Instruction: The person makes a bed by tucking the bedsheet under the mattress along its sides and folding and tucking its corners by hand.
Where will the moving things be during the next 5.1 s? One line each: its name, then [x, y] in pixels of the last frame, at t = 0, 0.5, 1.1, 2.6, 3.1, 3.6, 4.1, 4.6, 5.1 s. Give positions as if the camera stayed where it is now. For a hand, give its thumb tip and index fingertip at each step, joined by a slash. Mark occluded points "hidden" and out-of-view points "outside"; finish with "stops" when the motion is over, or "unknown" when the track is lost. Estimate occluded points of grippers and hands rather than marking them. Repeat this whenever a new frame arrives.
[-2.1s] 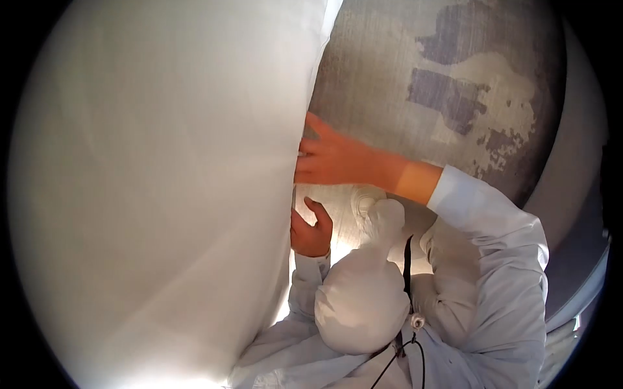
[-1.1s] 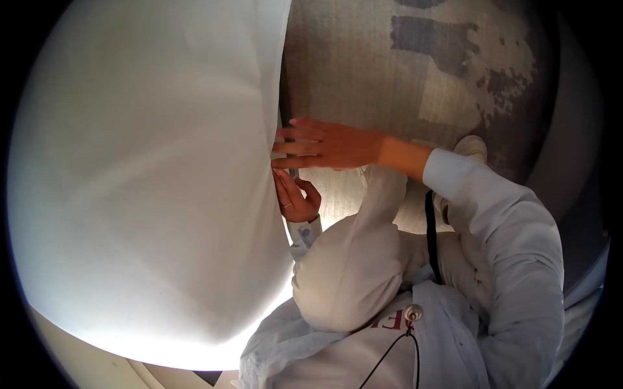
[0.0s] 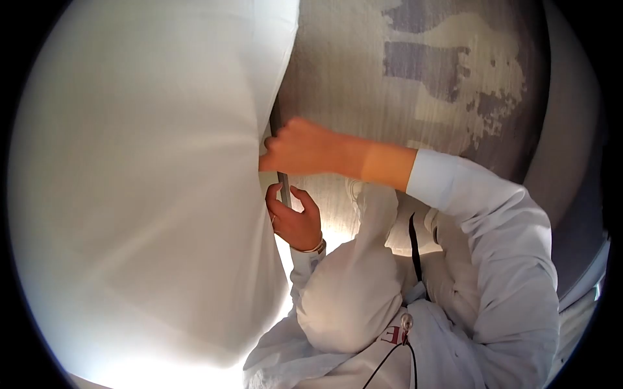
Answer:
white bedsheet: [146, 190] [138, 190] [138, 196] [108, 173] [116, 186] [128, 214] [146, 212] [136, 202] [120, 169]
left hand: [294, 189]/[276, 186] [290, 185]/[279, 174] [297, 187]/[284, 175] [283, 164]/[264, 145] [267, 135]/[221, 127] [241, 131]/[200, 110] [252, 128]/[212, 100] [259, 131]/[215, 105] [261, 143]/[221, 114]
right hand: [280, 157]/[265, 160] [286, 155]/[256, 155] [266, 130]/[250, 125] [245, 69]/[257, 57] [238, 101]/[226, 76] [226, 93]/[229, 92] [273, 87]/[223, 51] [253, 109]/[205, 81] [236, 98]/[212, 85]

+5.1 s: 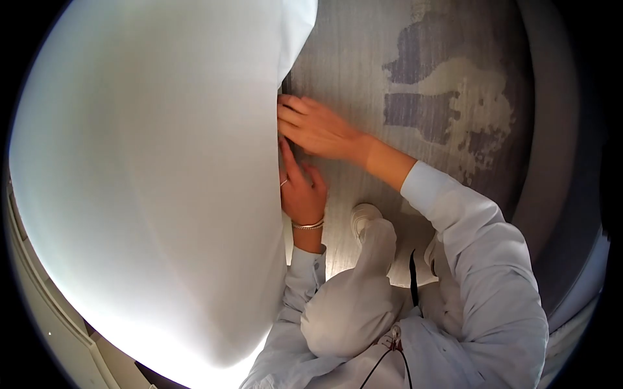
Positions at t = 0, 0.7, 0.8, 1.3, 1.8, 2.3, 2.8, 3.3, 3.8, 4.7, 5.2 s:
white bedsheet: [156, 175] [138, 151] [140, 156] [174, 154] [173, 131] [157, 102] [157, 102] [156, 71] [140, 40] [99, 50] [117, 48]
left hand: [302, 165]/[280, 140] [307, 140]/[276, 130] [301, 144]/[273, 135] [301, 166]/[285, 143] [317, 178]/[311, 166] unknown
right hand: [289, 131]/[274, 120] [276, 129]/[274, 124] [274, 129]/[274, 124] [272, 122]/[265, 116] [295, 139]/[278, 124] unknown

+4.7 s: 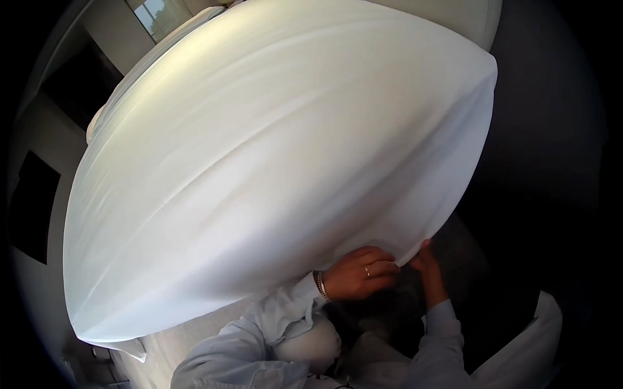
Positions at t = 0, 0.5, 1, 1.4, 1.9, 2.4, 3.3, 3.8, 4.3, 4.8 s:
white bedsheet: [268, 156] [274, 154] [273, 202] [264, 216] [259, 211] [247, 213] [238, 220] [252, 220] [243, 209] [248, 207]
left hand: [380, 284]/[395, 279] [347, 247]/[357, 215] [329, 296]/[346, 293] [303, 289]/[318, 281] [314, 285]/[326, 281] [322, 294]/[335, 293] [301, 286]/[301, 269] [290, 284]/[281, 270] [284, 276]/[278, 263] [293, 272]/[289, 257]
right hand: [428, 235]/[406, 223] [411, 226]/[399, 222] [399, 243]/[399, 239] [340, 277]/[329, 269] [361, 242]/[347, 237] [365, 233]/[364, 227] [317, 269]/[310, 258] [303, 274]/[300, 268] [300, 271]/[297, 268] [309, 272]/[311, 271]

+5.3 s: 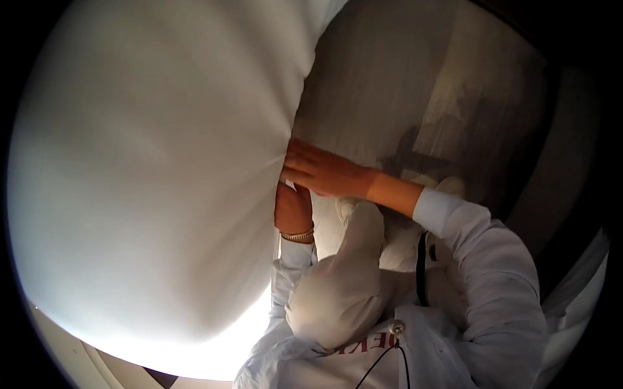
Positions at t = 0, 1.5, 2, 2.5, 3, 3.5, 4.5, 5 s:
white bedsheet: [156, 180] [170, 180] [168, 186] [199, 98] [181, 150] [152, 130] [163, 150] [162, 148]
left hand: [299, 169]/[269, 165] [311, 179]/[286, 172] [356, 186]/[370, 175] [408, 119]/[428, 92] [343, 127]/[318, 102] [341, 133]/[321, 106] [318, 149]/[297, 133] [320, 149]/[306, 131]
right hand: [301, 179]/[278, 170] [298, 179]/[296, 177] [334, 93]/[327, 84] outside outside [326, 106]/[310, 98] [330, 146]/[320, 104] [323, 136]/[312, 117]

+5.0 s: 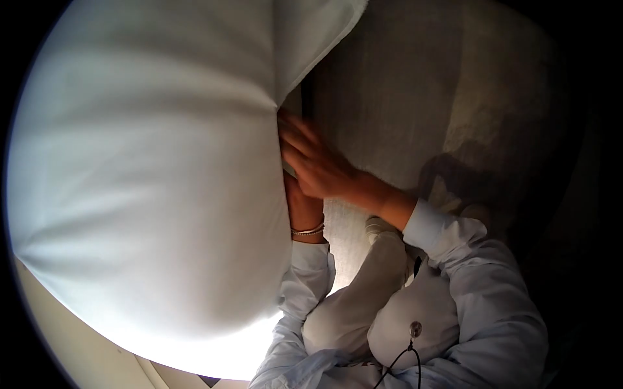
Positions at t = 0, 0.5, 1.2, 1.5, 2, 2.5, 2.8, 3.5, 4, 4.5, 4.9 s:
white bedsheet: [156, 180] [151, 178] [143, 154] [155, 179] [155, 152] [162, 134] [166, 125] [137, 114] [142, 106] [142, 99] [133, 102]
left hand: [307, 165]/[279, 151] [303, 162]/[260, 154] [295, 173]/[263, 161] [300, 143]/[268, 131] [305, 129]/[274, 100] [293, 118]/[268, 107] [280, 111]/[253, 101] [290, 103]/[280, 78] [293, 101]/[282, 77] [294, 96]/[285, 76] [298, 97]/[283, 76]
right hand: [294, 156]/[271, 138] [285, 141]/[283, 138] [282, 140]/[279, 137] [281, 132]/[277, 130] [273, 36]/[269, 15] outside [258, 45]/[247, 35] [260, 2]/outside outside outside outside

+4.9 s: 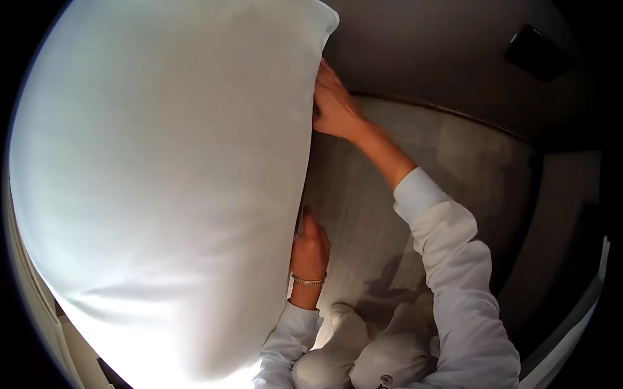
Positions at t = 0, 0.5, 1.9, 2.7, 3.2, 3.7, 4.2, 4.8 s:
white bedsheet: [165, 185] [172, 181] [232, 243] stops
left hand: [315, 222]/[307, 204] [319, 224]/[312, 209] [58, 334]/[49, 315] outside unknown
right hand: [308, 101]/[293, 73] [294, 76]/[290, 55] [45, 290]/[35, 265] unknown

